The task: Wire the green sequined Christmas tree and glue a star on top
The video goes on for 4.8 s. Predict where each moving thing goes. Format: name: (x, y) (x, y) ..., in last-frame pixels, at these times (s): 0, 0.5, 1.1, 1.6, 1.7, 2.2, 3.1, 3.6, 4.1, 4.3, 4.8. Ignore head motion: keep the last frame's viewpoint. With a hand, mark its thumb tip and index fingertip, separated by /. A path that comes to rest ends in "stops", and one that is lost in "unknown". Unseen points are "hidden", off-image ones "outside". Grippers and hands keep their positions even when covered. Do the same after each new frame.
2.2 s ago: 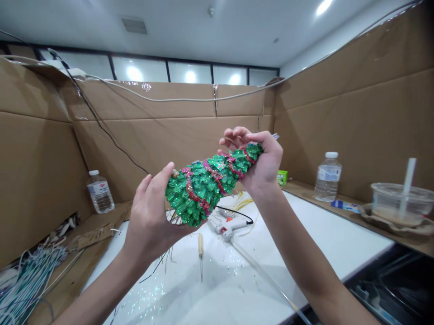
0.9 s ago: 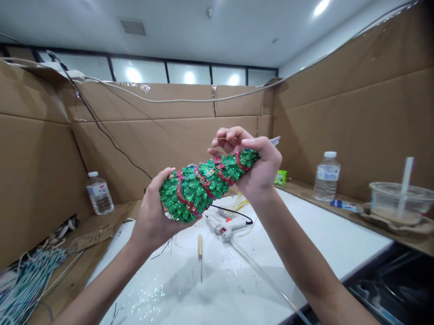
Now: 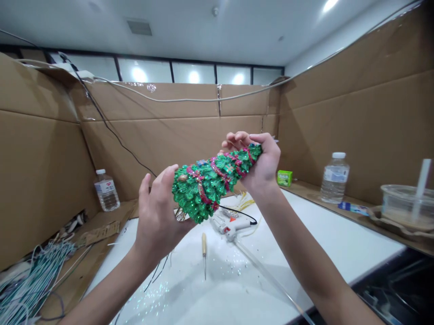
green sequined Christmas tree: (213, 180) (214, 181) (215, 185) (213, 187) (213, 187) (213, 188) (217, 187) (218, 186) (216, 187) (216, 185) (212, 184)
left hand: (200, 207)/(174, 168) (201, 208)/(181, 170) (199, 212)/(181, 167) (196, 218)/(184, 170) (197, 222)/(184, 169) (200, 234)/(186, 169) (209, 230)/(189, 170) (210, 227)/(188, 170) (209, 224)/(187, 169) (207, 220)/(186, 168) (204, 213)/(169, 159)
right hand: (253, 134)/(242, 140) (250, 141)/(248, 138) (263, 127)/(244, 136) (266, 122)/(244, 138) (267, 121)/(243, 138) (271, 119)/(243, 140) (275, 121)/(251, 140) (276, 122)/(251, 139) (269, 126)/(243, 142) (265, 129)/(241, 143) (259, 135)/(244, 143)

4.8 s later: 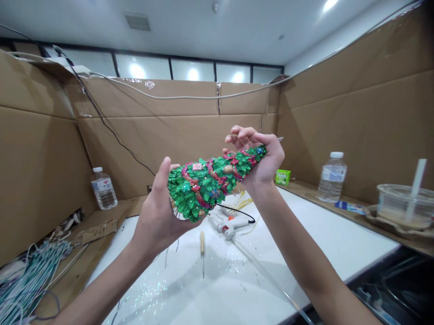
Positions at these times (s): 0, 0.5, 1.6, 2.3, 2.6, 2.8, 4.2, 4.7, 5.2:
green sequined Christmas tree: (211, 182) (211, 180) (213, 182) (213, 190) (215, 189) (215, 189) (192, 181) (199, 190) (199, 191)
wooden-handled awl: (203, 251) (203, 251) (203, 251) (203, 251) (203, 251) (203, 251) (198, 258) (293, 220) (269, 213)
left hand: (202, 212)/(167, 157) (200, 210)/(167, 157) (203, 219)/(178, 163) (198, 236)/(197, 179) (199, 238)/(195, 176) (200, 240)/(195, 175) (175, 212)/(176, 170) (180, 223)/(186, 176) (183, 221)/(188, 177)
right hand: (258, 133)/(243, 141) (259, 133)/(243, 141) (258, 135)/(244, 143) (249, 132)/(236, 143) (258, 128)/(241, 143) (262, 129)/(244, 144) (203, 249)/(200, 253) (290, 231)/(293, 228) (263, 218)/(268, 228)

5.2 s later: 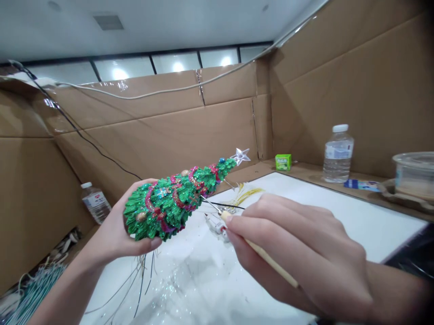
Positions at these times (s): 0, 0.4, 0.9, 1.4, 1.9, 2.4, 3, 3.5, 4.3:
green sequined Christmas tree: (175, 199) (171, 196) (177, 196) (171, 192) (169, 190) (171, 192) (162, 188) (157, 188) (162, 186)
wooden-handled awl: (241, 231) (233, 234) (235, 227) (226, 232) (222, 247) (214, 236) (190, 254) (183, 268) hidden
left hand: (158, 238)/(161, 184) (160, 233)/(156, 180) (160, 235)/(159, 181) (160, 231)/(156, 181) (156, 233)/(152, 180) (159, 231)/(152, 179) (154, 227)/(135, 173) (150, 228)/(129, 172) (153, 226)/(129, 171)
right hand: (241, 233)/(246, 247) (233, 232)/(222, 236) (231, 223)/(226, 234) (222, 233)/(235, 259) (222, 261)/(240, 284) (217, 240)/(227, 258) (185, 264)/(216, 282) (176, 271)/(197, 289) (200, 240)/(211, 261)

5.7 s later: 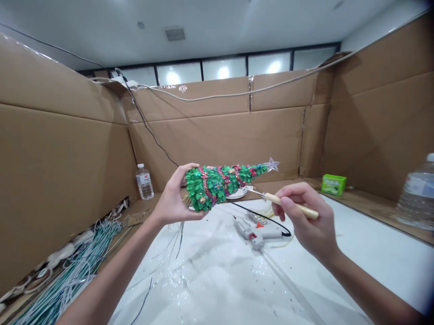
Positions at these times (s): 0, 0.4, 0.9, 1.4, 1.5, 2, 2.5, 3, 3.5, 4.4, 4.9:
green sequined Christmas tree: (220, 182) (219, 181) (217, 178) (212, 179) (211, 180) (212, 179) (214, 180) (212, 176) (217, 179) (219, 177) (224, 177)
wooden-handled awl: (279, 201) (275, 203) (271, 201) (268, 205) (267, 205) (275, 203) (264, 194) (250, 155) hidden hidden hidden
left hand: (205, 209)/(202, 168) (201, 202)/(200, 166) (204, 201)/(198, 168) (201, 199)/(188, 176) (202, 199)/(189, 176) (202, 198)/(184, 166) (199, 194)/(186, 167) (199, 193)/(185, 170) (206, 200)/(189, 177) (204, 196)/(187, 166) (211, 207)/(192, 162)
right hand: (281, 200)/(281, 199) (276, 201)/(275, 204) (268, 198)/(268, 205) (266, 205)/(266, 218) (266, 205)/(266, 217) (272, 201)/(271, 213) (260, 195)/(251, 188) (259, 146)/(253, 156) (259, 143)/(257, 155) (257, 145)/(261, 158) (267, 146)/(270, 153)

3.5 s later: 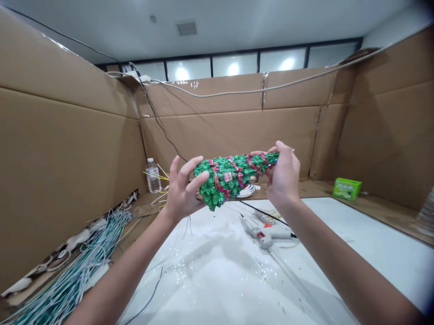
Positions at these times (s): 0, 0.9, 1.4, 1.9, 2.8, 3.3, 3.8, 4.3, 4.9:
green sequined Christmas tree: (232, 175) (234, 174) (239, 174) (240, 177) (238, 172) (239, 171) (241, 170) stops
left hand: (219, 195)/(209, 172) (217, 192)/(205, 161) (223, 203)/(211, 157) (224, 211)/(216, 157) (214, 202)/(211, 155) (217, 208)/(211, 153) (220, 211)/(209, 149) (224, 211)/(205, 145) (226, 210)/(208, 146)
right hand: (277, 142)/(274, 153) (275, 144)/(277, 157) (285, 144)/(287, 152) (293, 138)/(295, 150) (304, 120)/(301, 148) (306, 123)/(299, 144) (310, 122)/(299, 143) (311, 122)/(295, 142) (301, 128)/(294, 144)

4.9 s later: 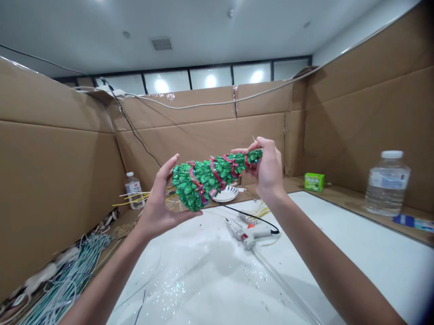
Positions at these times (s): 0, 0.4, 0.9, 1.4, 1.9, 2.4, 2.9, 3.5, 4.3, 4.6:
green sequined Christmas tree: (212, 176) (212, 176) (212, 176) (212, 175) (212, 175) (206, 176) (205, 176) (204, 175) (219, 185) (222, 187)
left hand: (202, 218)/(176, 159) (203, 218)/(177, 158) (201, 210)/(182, 161) (197, 204)/(184, 166) (193, 201)/(183, 167) (197, 205)/(176, 161) (196, 206)/(176, 161) (195, 201)/(174, 165) (201, 206)/(198, 178) (212, 222)/(193, 170)
right hand: (257, 137)/(254, 150) (254, 141)/(251, 153) (254, 142)/(250, 153) (254, 142)/(250, 153) (254, 144)/(249, 154) (254, 142)/(251, 154) (254, 141)/(254, 158) (256, 144)/(251, 159) (256, 159)/(260, 153) (260, 159)/(261, 154)

